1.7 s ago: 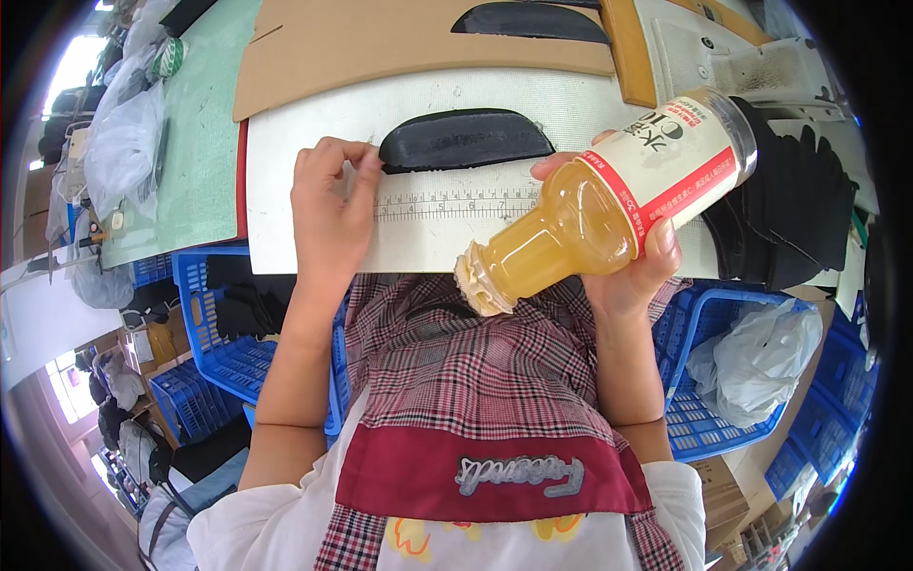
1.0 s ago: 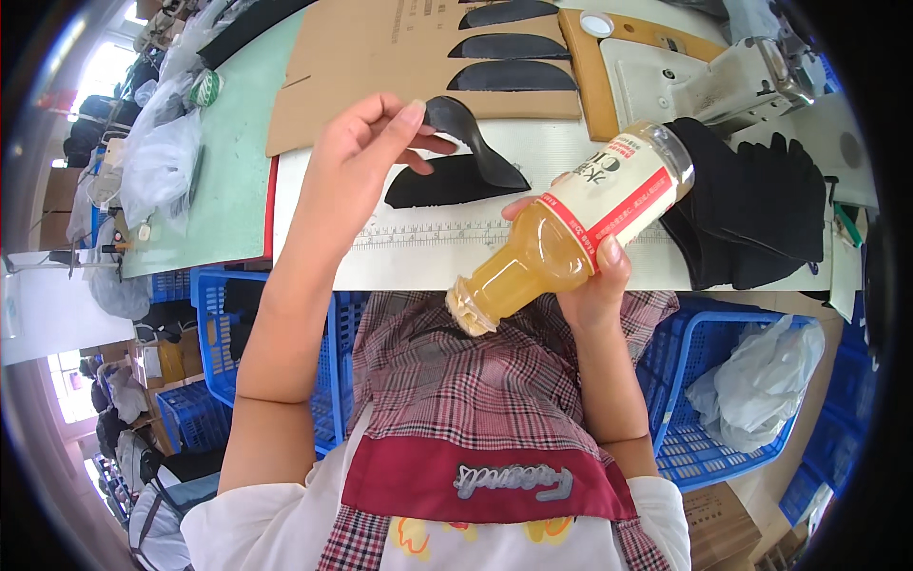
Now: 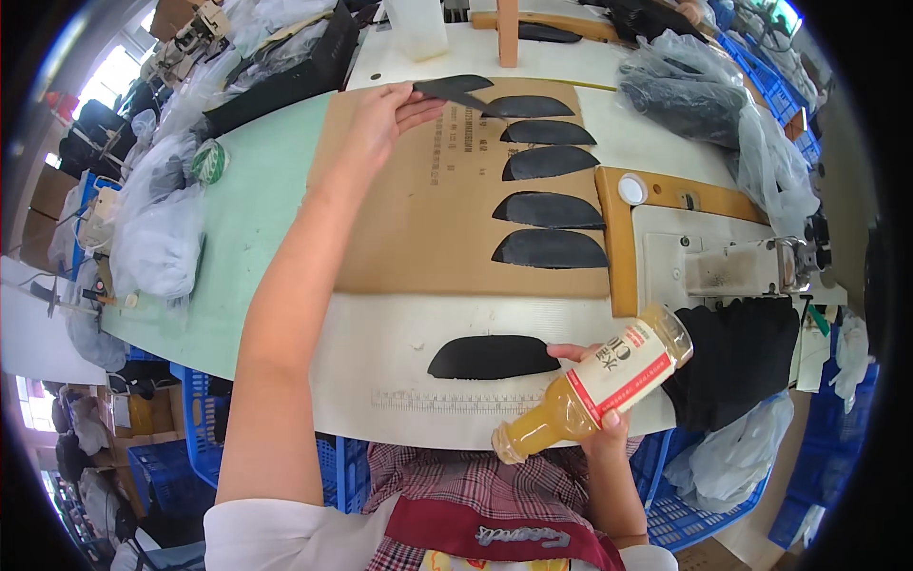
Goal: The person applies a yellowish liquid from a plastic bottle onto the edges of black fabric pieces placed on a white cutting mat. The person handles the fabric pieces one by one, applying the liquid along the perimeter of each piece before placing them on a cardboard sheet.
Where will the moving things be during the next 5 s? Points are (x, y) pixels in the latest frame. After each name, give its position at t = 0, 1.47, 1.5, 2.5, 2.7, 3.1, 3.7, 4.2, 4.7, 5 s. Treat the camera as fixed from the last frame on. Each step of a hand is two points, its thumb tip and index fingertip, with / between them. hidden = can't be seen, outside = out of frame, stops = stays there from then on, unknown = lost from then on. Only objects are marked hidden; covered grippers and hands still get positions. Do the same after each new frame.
plastic bottle of yellowish liquid: (596, 385) (526, 302) (536, 304) (551, 292) (521, 294) (685, 288) (611, 372) (608, 374) (603, 377) (605, 391)
curved black fabric piece: (492, 357) (492, 357) (492, 357) (492, 357) (492, 357) (492, 357) (492, 357) (492, 357) (514, 351) (562, 348)
left hand: (409, 83)/(419, 91) (453, 343)/(448, 344) (453, 343)/(448, 344) (453, 342)/(447, 340) (455, 342)/(450, 344) (448, 339)/(442, 341) (449, 363)/(440, 332) (440, 342)/(434, 338) (443, 336)/(433, 331) (486, 292)/(502, 292)
right hand: (611, 414)/(590, 344) (459, 369)/(478, 320) (469, 369)/(485, 321) (485, 341)/(516, 283) (467, 345)/(492, 290) (643, 315)/(673, 279) (650, 390)/(604, 327) (642, 392)/(594, 324) (634, 396)/(585, 333) (634, 410)/(578, 350)

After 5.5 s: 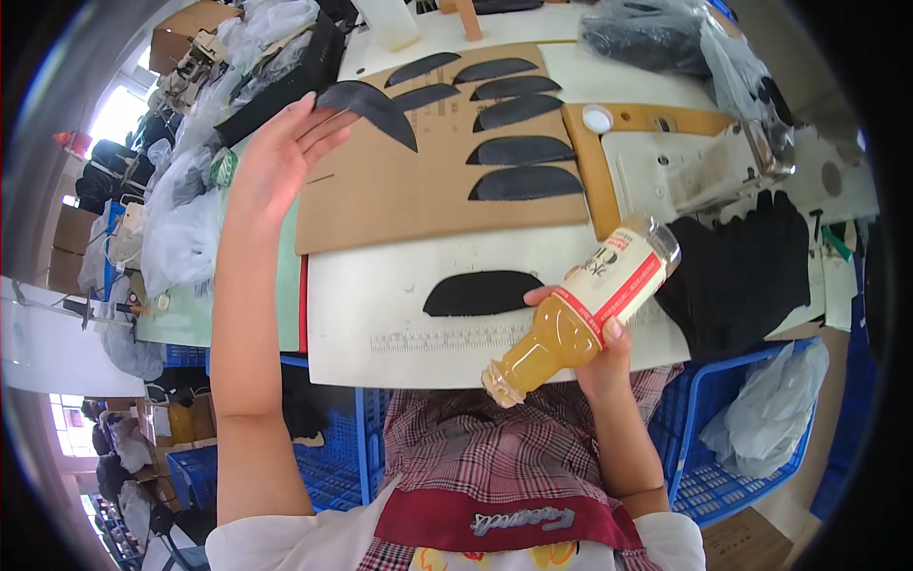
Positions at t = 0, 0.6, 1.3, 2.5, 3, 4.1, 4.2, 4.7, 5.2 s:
plastic bottle of yellowish liquid: (585, 310) (591, 315) (615, 267) (662, 230) (596, 218) (578, 328) (577, 329) (595, 356) (582, 316)
curved black fabric piece: (374, 107) (434, 120) hidden hidden hidden hidden hidden (428, 121) (428, 121)
curved black fabric piece: (484, 294) (484, 294) (484, 294) (484, 294) (484, 294) (484, 294) (484, 294) (503, 239) (383, 113)
left hand: (308, 96)/(335, 99) (382, 119)/(396, 126) (442, 306)/(436, 302) (449, 304)/(444, 301) (453, 307)/(448, 305) (431, 306)/(425, 302) (429, 304)/(420, 304) (459, 230)/(482, 238) (331, 105)/(368, 110)
right hand: (612, 319)/(564, 275) (618, 331)/(576, 280) (639, 269)/(607, 224) (606, 255)/(639, 210) (543, 270)/(575, 210) (613, 339)/(563, 285) (611, 342)/(561, 287) (618, 379)/(580, 310) (600, 337)/(567, 279)

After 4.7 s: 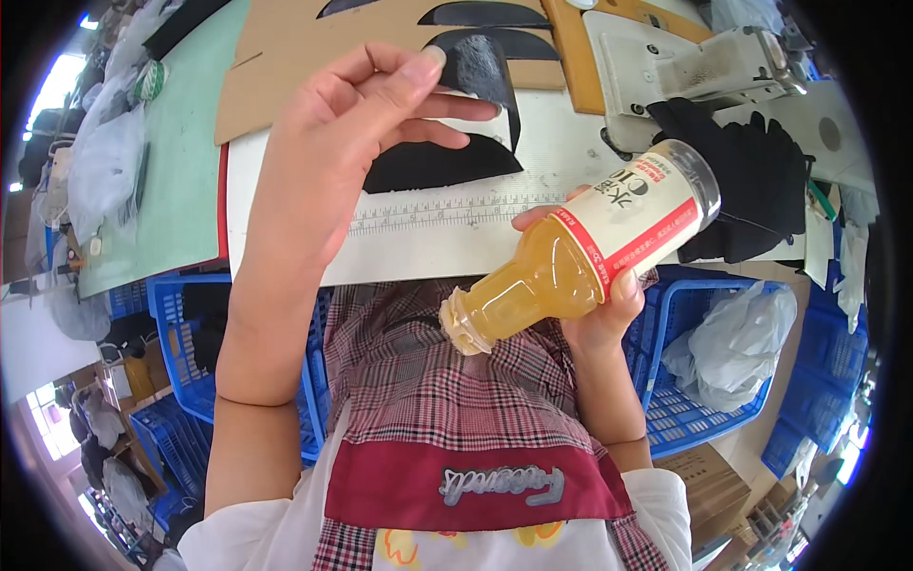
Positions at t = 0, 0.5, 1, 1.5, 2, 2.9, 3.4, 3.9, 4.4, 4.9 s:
plastic bottle of yellowish liquid: (589, 247) (571, 197) (576, 203) (579, 200) (554, 91) (673, 115) (522, 80) (653, 114) (657, 124) (690, 151)
curved black fabric piece: (481, 74) outside (377, 12) (362, 37) stops
curved black fabric piece: (442, 164) (442, 164) (442, 164) (442, 164) (442, 164) (442, 164) (442, 164) (538, 171) (539, 178) (464, 157)
left hand: (421, 57)/(450, 77) outside (320, 14)/(340, 16) (318, 129)/(306, 126) (399, 188)/(392, 187) (395, 187)/(389, 187) (400, 194)/(393, 193) (451, 148)/(441, 152) (471, 157)/(464, 159) (381, 162)/(375, 163)
right hand: (629, 274)/(565, 193) (601, 219)/(547, 156) (606, 229)/(564, 167) (616, 216)/(560, 152) (508, 121)/(537, 76) (612, 132)/(648, 101) (448, 146)/(488, 97) (591, 142)/(627, 113) (592, 156)/(628, 122) (634, 171)/(668, 130)

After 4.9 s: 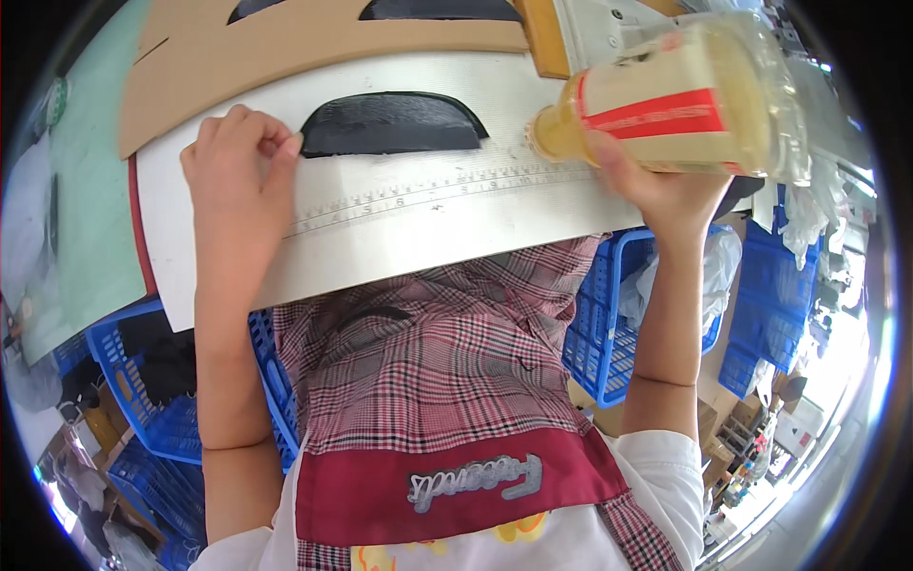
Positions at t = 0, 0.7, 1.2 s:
plastic bottle of yellowish liquid: (671, 111) (570, 126) (567, 145)
curved black fabric piece: (392, 124) (352, 128) (354, 126)
left hand: (294, 144)/(287, 147) (279, 177)/(270, 149) (269, 152)/(256, 158)
right hand: (606, 132)/(642, 86) (663, 121)/(559, 66) (663, 149)/(554, 84)

